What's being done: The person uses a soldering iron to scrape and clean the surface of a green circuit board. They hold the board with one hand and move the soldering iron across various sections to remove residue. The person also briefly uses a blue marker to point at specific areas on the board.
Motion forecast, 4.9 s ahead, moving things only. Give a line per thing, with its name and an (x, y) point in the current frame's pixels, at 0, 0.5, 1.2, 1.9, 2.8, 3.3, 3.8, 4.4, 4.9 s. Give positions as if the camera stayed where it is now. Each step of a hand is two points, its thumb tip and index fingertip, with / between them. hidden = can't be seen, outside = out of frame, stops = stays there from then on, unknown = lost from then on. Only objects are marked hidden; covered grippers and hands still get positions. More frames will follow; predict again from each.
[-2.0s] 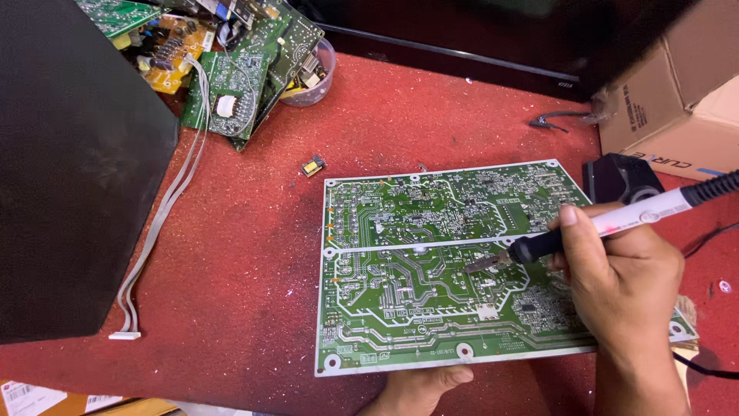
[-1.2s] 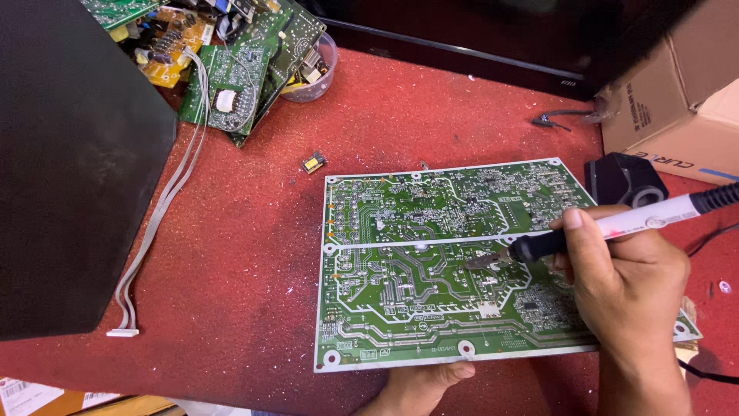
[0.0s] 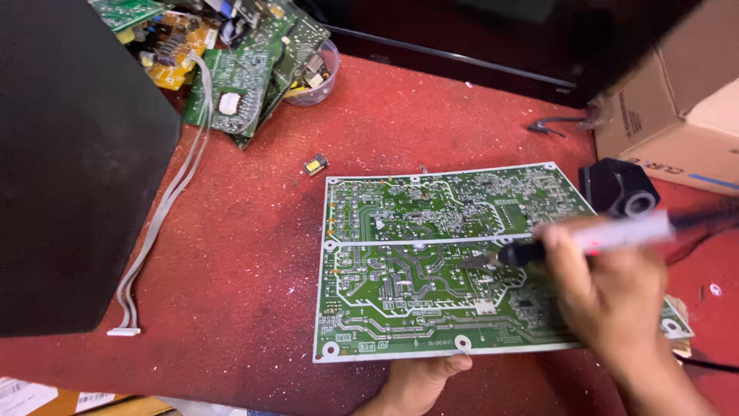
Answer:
soldering iron: (591, 239) (583, 252) (570, 236) (534, 268) (572, 256) (577, 258) (572, 235) (570, 236) (582, 241)
left hand: (466, 362)/(453, 317) (472, 360)/(457, 307) (470, 361)/(454, 309) (471, 362)/(459, 303) (470, 361)/(460, 317) (469, 362)/(457, 309) (470, 364)/(460, 313) (472, 360)/(463, 310) (472, 362)/(458, 306)
right hand: (557, 242)/(550, 236) (549, 248)/(545, 258) (537, 233)/(522, 253) (485, 264)/(495, 278) (538, 247)/(526, 253) (547, 244)/(531, 252) (541, 227)/(523, 243) (536, 232)/(520, 248) (550, 230)/(529, 244)

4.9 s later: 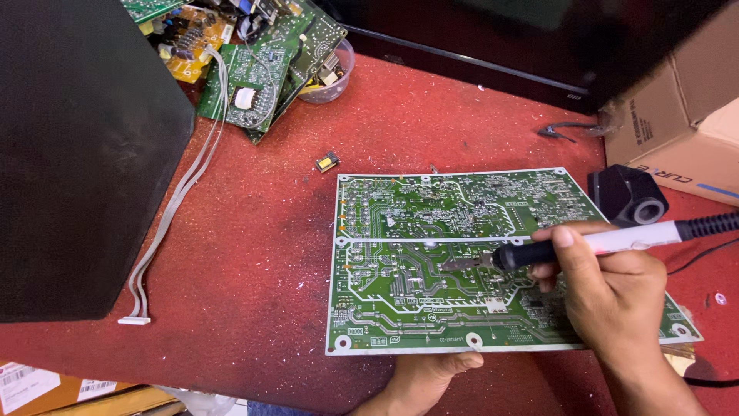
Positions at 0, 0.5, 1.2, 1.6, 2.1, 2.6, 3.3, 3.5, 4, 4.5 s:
soldering iron: (593, 244) (584, 248) (603, 256) (590, 259) (586, 260) (567, 247) (563, 234) (576, 252) (602, 264) (596, 262)
right hand: (562, 232)/(540, 245) (553, 238)/(536, 252) (572, 242)/(551, 260) (560, 244)/(541, 261) (555, 247)/(538, 269) (525, 246)/(526, 262) (522, 241)/(525, 257) (536, 250)/(531, 258) (573, 253)/(553, 264) (565, 252)/(546, 261)

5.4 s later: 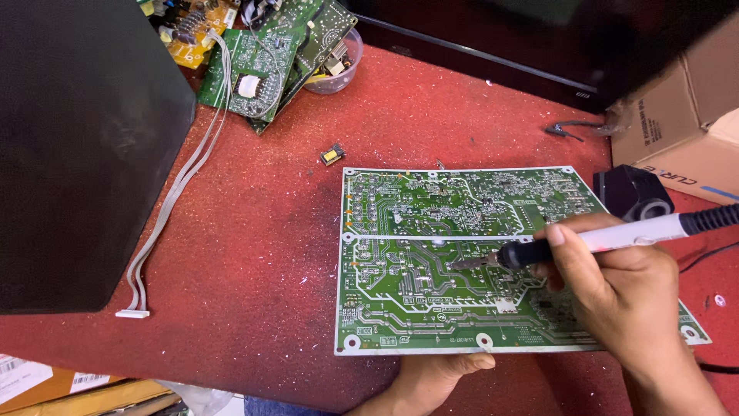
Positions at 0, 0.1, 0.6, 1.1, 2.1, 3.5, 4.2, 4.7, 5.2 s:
large green circuit board: (495, 254) (495, 254) (496, 254) (496, 255) (495, 253) (494, 252) (494, 254) (495, 253) (505, 243)
soldering iron: (596, 240) (598, 244) (598, 238) (607, 270) (610, 276) (609, 290) (539, 271) (557, 304) (629, 309)
left hand: (491, 360)/(476, 304) (491, 361)/(473, 302) (492, 362)/(475, 310) (494, 360)/(473, 300) (494, 358)/(480, 302) (494, 357)/(485, 300) (492, 355)/(480, 283) (493, 356)/(481, 289) (502, 332)/(482, 294)
right hand: (558, 237)/(543, 265) (562, 239)/(545, 257) (560, 235)/(544, 250) (570, 261)/(552, 266) (582, 261)/(557, 275) (572, 278)/(564, 267) (490, 275)/(498, 269) (504, 297)/(501, 286) (601, 290)/(588, 270)

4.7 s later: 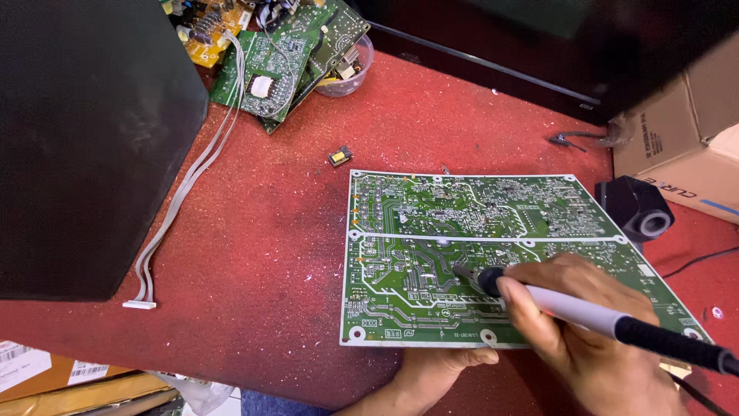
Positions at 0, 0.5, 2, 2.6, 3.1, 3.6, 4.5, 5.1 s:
soldering iron: (561, 305) (631, 312) (634, 331) (624, 322) (623, 323) (609, 258) (590, 234) (632, 347)
left hand: (497, 355)/(485, 291) (506, 332)/(486, 296) (495, 365)/(489, 333) (494, 365)/(483, 329) (494, 364)/(486, 324) (493, 368)/(487, 334) (495, 368)/(477, 318) (494, 367)/(477, 323)
right hand: (509, 297)/(507, 286) (604, 293)/(591, 274) (615, 316)/(591, 303) (608, 306)/(578, 301) (608, 307)/(577, 302) (583, 247)/(559, 261) (559, 228)/(542, 247) (623, 336)/(599, 315)

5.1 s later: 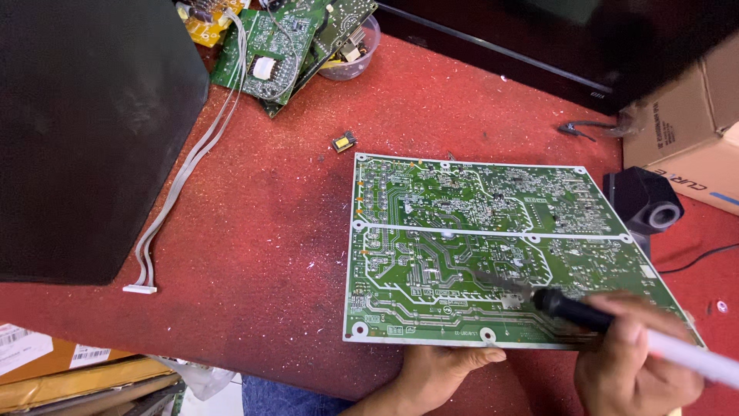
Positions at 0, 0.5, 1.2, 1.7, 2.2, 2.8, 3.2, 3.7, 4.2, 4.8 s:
soldering iron: (644, 339) (628, 345) (624, 335) (617, 340) (619, 326) (621, 325) (621, 328) (622, 327) (626, 325) (609, 314)
left hand: (500, 357)/(483, 313) (501, 355)/(490, 313) (500, 354)/(493, 315) (510, 356)/(509, 314) (512, 350)/(510, 316) (514, 348)/(510, 312) (512, 349)/(509, 314) (514, 347)/(511, 315) (511, 348)/(503, 304) (511, 351)/(503, 303)
right hand: (635, 328)/(610, 306) (616, 337)/(592, 316) (618, 328)/(594, 311) (603, 324)/(587, 312) (601, 304)/(584, 303) (603, 302)/(587, 300) (600, 305)/(589, 306) (604, 304)/(591, 302) (616, 307)/(598, 301) (585, 292)/(573, 296)

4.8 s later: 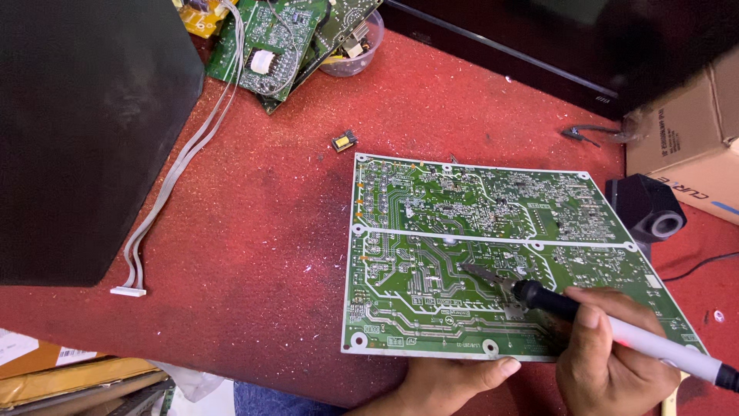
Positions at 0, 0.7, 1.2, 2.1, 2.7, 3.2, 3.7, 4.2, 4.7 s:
soldering iron: (618, 330) (629, 298) (627, 294) (627, 301) (625, 314) (615, 325) stops
right hand: (594, 308)/(580, 310) (606, 279)/(580, 279) (601, 277)/(575, 282) (600, 280)/(578, 283) (605, 295)/(584, 287) (588, 302)/(579, 306) (579, 306)/(573, 306) stops

